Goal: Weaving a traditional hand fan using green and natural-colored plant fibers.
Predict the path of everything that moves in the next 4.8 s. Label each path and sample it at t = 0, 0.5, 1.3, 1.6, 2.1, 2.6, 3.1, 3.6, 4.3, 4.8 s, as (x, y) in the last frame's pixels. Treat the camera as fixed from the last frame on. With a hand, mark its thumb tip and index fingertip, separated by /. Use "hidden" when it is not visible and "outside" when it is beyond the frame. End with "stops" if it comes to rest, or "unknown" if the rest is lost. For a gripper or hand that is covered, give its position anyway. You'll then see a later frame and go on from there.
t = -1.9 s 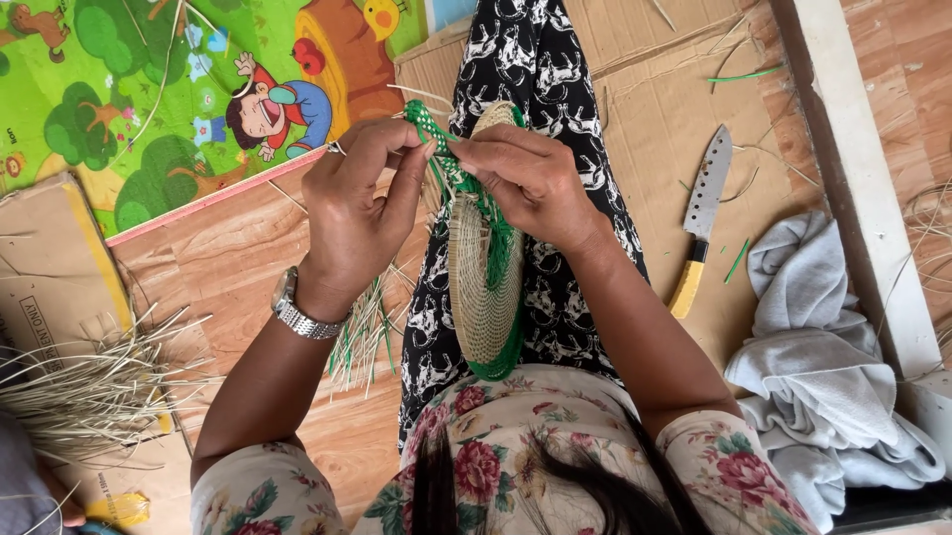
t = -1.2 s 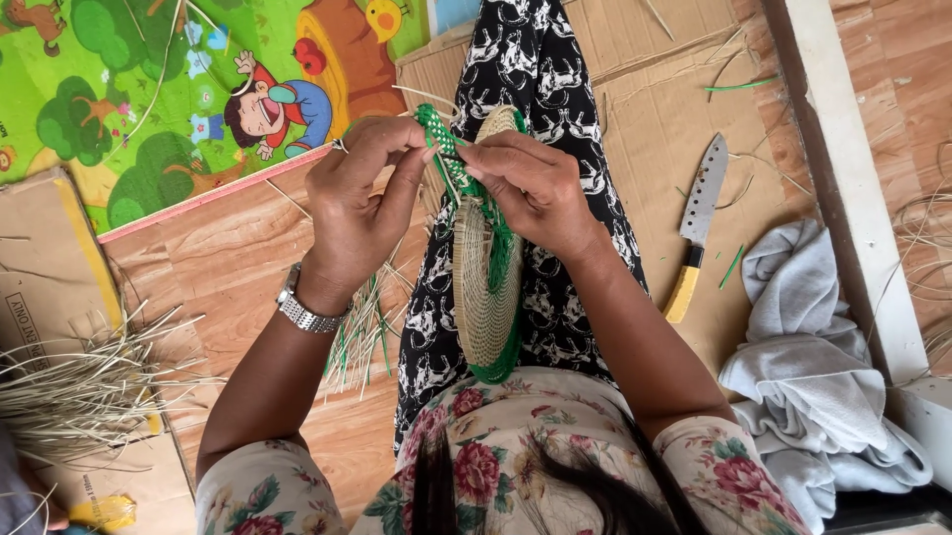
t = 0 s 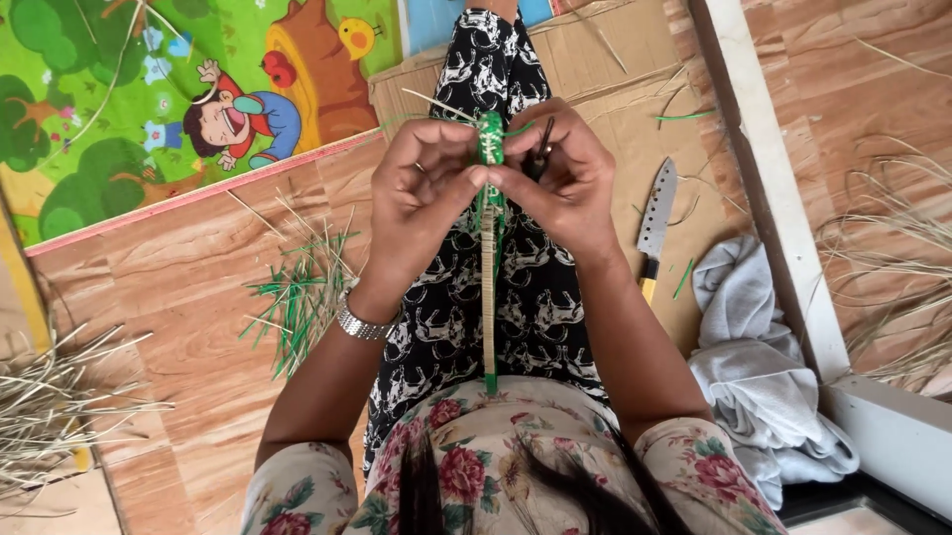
green and natural woven hand fan: (489, 267) (459, 268) (453, 273) (452, 277) (449, 277) (447, 278) (466, 285) (472, 318) (473, 386) (465, 327)
thin black weaving awl: (541, 149) (546, 127) (531, 173) hidden hidden hidden hidden (545, 219) (588, 258) (619, 286)
left hand: (484, 179)/(467, 134) (480, 159)/(466, 126) (466, 153)/(467, 119) (458, 151)/(462, 115) (469, 149)/(455, 113) (456, 127)/(451, 115) (478, 158)/(484, 137) (485, 217)/(498, 194) (426, 178)/(423, 160) (369, 227)/(404, 212)
right hand: (487, 175)/(517, 151) (494, 131)/(508, 131) (475, 148)/(494, 143) (474, 136)/(479, 134) (463, 173)/(469, 160) (464, 184)/(470, 176) (504, 224)/(510, 222) (510, 222)/(508, 231) (604, 425)/(590, 279) (575, 285)/(557, 265)

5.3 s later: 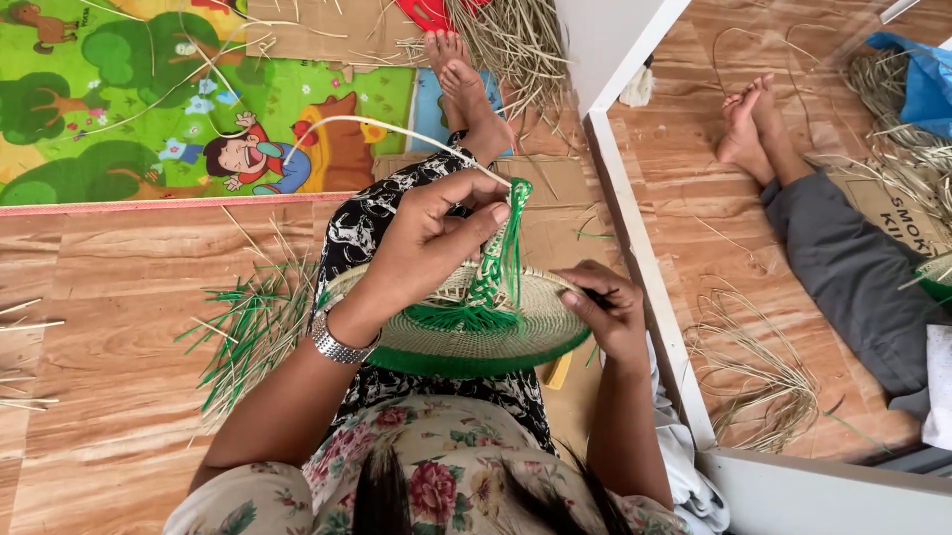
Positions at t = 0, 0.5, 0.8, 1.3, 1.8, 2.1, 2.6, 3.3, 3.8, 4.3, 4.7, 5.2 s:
green and natural woven hand fan: (464, 312) (452, 327) (441, 338) (434, 341) (456, 338) (462, 338) (460, 324) (456, 320) (446, 322) (415, 320) (413, 319) (402, 320)
thin black weaving awl: (598, 299) (574, 268) (568, 272) (584, 254) (620, 253) (637, 247) (595, 295) (585, 245) (576, 194) (506, 283) (465, 337) hidden
left hand: (501, 215)/(517, 198) (443, 257)/(457, 262) (502, 254)/(536, 218) (509, 247)/(541, 208) (521, 254)/(553, 223) (530, 250)/(554, 221) (521, 199)/(526, 209) (496, 209)/(499, 203) (467, 195)/(470, 172) (428, 179)/(437, 172) (416, 191)/(428, 191) (404, 209)/(414, 193)
right hand: (563, 294)/(558, 277) (548, 278)/(547, 261) (543, 283)/(542, 266) (548, 254)/(545, 235) (572, 241)/(563, 245) (624, 224)/(601, 223) (554, 283)/(548, 285) (547, 301)/(544, 294) (499, 168)/(486, 168) (437, 288)/(426, 281) (430, 298)/(421, 289) (464, 286)/(452, 280)

